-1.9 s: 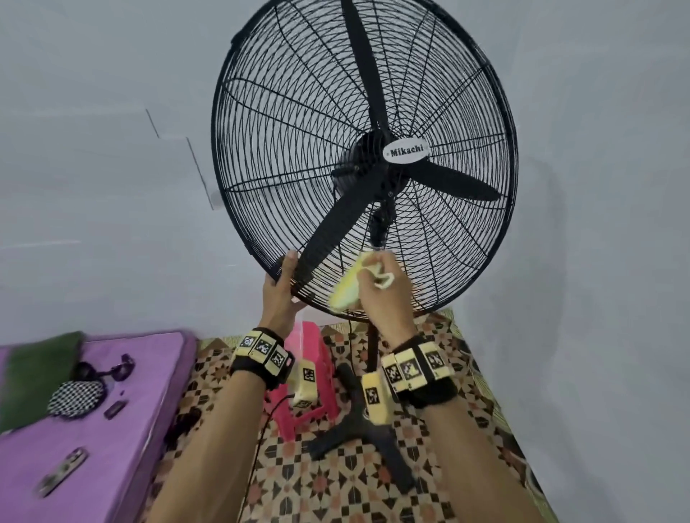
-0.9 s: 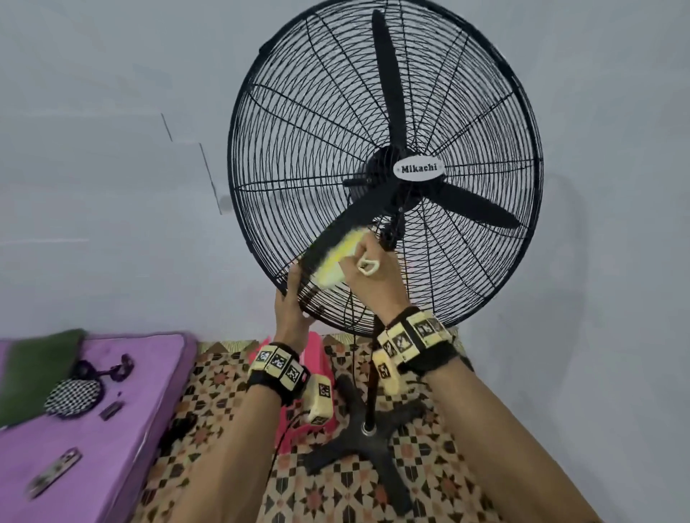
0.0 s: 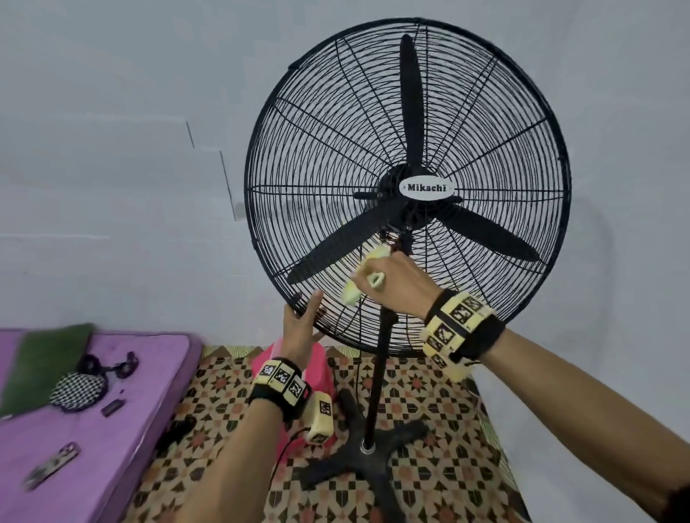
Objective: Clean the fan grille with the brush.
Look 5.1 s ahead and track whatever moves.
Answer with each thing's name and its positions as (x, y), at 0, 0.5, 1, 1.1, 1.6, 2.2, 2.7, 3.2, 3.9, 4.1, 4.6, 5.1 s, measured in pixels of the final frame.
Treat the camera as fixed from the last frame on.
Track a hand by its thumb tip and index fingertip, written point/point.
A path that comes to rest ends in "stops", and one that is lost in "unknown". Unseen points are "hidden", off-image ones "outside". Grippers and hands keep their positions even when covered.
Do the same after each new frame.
yellow-green scrub brush: (364, 274) (374, 282) (364, 232) (368, 237) (383, 265) (381, 226) (388, 233) (400, 206) (403, 208) (405, 214) (433, 197) (427, 208)
right hand: (354, 275)/(363, 277) (361, 271)/(373, 275) (364, 234)/(364, 237) (369, 242)/(371, 243) (381, 244)/(390, 253) (386, 229)/(386, 241) (394, 218)/(396, 231) (406, 208)/(404, 219) (413, 208)/(409, 211) (411, 199)/(408, 199) (438, 200)/(458, 169) (428, 217)/(452, 182)

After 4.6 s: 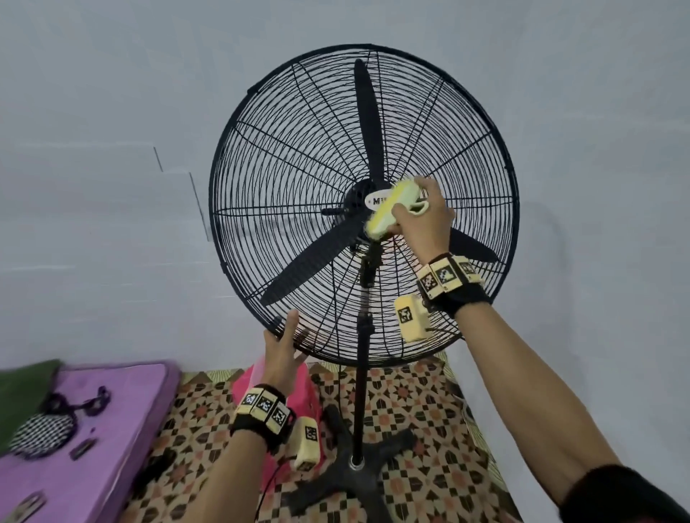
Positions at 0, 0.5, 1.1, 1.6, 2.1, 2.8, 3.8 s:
yellow-green scrub brush: (391, 209) (386, 219) (370, 263) (379, 239) (354, 293) (346, 307) (327, 355)
black pedestal fan: (367, 205) (364, 205) (356, 205) (354, 205) (350, 206) stops
left hand: (295, 310)/(282, 314) (297, 310)/(279, 315) (294, 309)/(271, 321) (293, 311)/(278, 316) (296, 314)/(293, 312) (296, 316)/(295, 314) (299, 318)/(299, 315)
right hand: (396, 211)/(412, 182) (388, 228)/(408, 194) (381, 253)/(390, 228) (387, 242)/(402, 219) (360, 280)/(373, 258) (349, 312)/(363, 286) (334, 350)/(348, 321)

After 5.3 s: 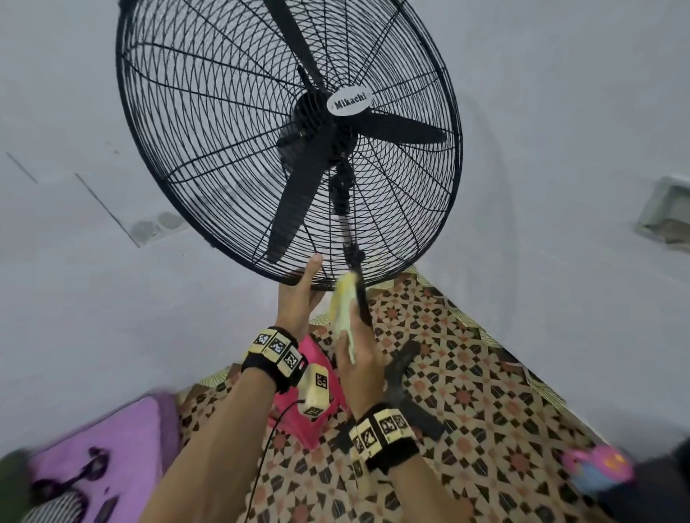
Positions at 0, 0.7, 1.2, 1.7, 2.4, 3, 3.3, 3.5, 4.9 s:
yellow-green scrub brush: (344, 307) (377, 269) (382, 200) (386, 136) (390, 150) (365, 167) (359, 175) (393, 163) (409, 176)
black pedestal fan: (307, 121) (309, 120) (312, 118) (316, 116) (319, 113) (318, 112) (318, 112) (319, 110) (305, 118)
left hand: (321, 256)/(316, 255) (309, 254)/(281, 269) unknown
right hand: (343, 331)/(357, 300) (384, 289)/(397, 268) unknown

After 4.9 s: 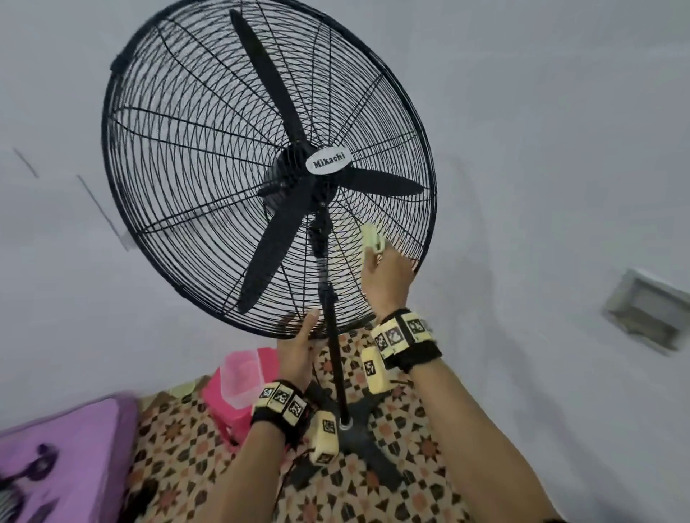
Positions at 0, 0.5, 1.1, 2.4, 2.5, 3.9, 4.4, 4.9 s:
yellow-green scrub brush: (372, 242) (349, 271) (381, 267) (341, 311) (346, 309) (331, 317) (377, 327) (380, 315)
right hand: (371, 244)/(375, 241) (352, 275)/(356, 261) (381, 276)/(388, 262) (350, 321)/(356, 297) (359, 315)/(363, 296) (347, 335)/(346, 314) (378, 341)/(387, 319) (371, 336)/(382, 317)

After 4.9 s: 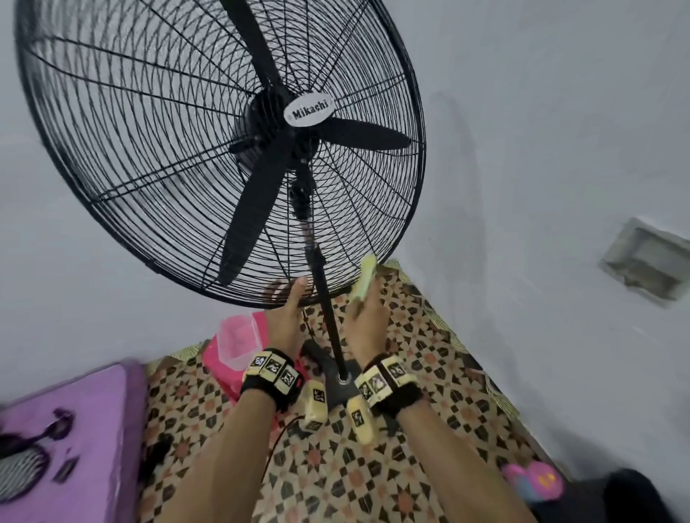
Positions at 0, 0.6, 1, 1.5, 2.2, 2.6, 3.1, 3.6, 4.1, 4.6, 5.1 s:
yellow-green scrub brush: (364, 278) (334, 296) (336, 297) (334, 247) (301, 183) (296, 146) (300, 168) (306, 204) (307, 194) (316, 258) (317, 227)
black pedestal fan: (248, 124) (248, 125) (249, 126) (272, 122) (270, 118) (270, 119) stops
left hand: (304, 276)/(300, 272) (298, 278)/(310, 284) (281, 278)/(283, 291) (306, 284)/(291, 289) (280, 271)/(279, 269) (280, 271)/(285, 272) (281, 263)/(283, 265) (280, 270)/(285, 271) stops
right hand: (355, 301)/(367, 280) (338, 315)/(343, 288) (345, 305)/(348, 280) (346, 239)/(346, 223) (304, 156)/(298, 131) (303, 141)/(299, 105) (306, 169)/(299, 134) (309, 187)/(303, 158) (313, 203)/(313, 164) (319, 245)/(313, 213) (331, 237)/(328, 202)

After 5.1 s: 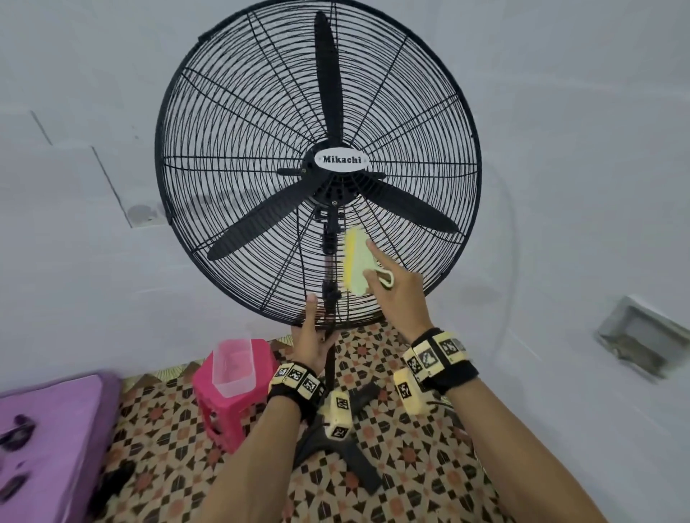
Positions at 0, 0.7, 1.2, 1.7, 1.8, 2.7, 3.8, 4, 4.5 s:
yellow-green scrub brush: (359, 262) (359, 280) (357, 330) (361, 330) (359, 323) (355, 345) (364, 244) (371, 187) (355, 195)
black pedestal fan: (323, 166) (324, 166) (322, 167) (323, 166) (323, 166) (327, 169) (350, 166) (348, 164) (366, 167)
left hand: (315, 298)/(315, 299) (318, 298)/(320, 299) (318, 299)/(326, 301) (323, 301)/(330, 307) (324, 300)/(330, 306) (319, 297)/(324, 303) (358, 242)/(358, 233) (361, 188)/(367, 167) (351, 191)/(341, 167)
right hand: (370, 273)/(372, 242) (366, 294)/(367, 263) (362, 344)/(360, 311) (358, 359)/(373, 330) (355, 357)/(371, 330) (354, 373)/(366, 349) (432, 244)/(463, 242) (429, 239)/(462, 251) (418, 254)/(449, 265)

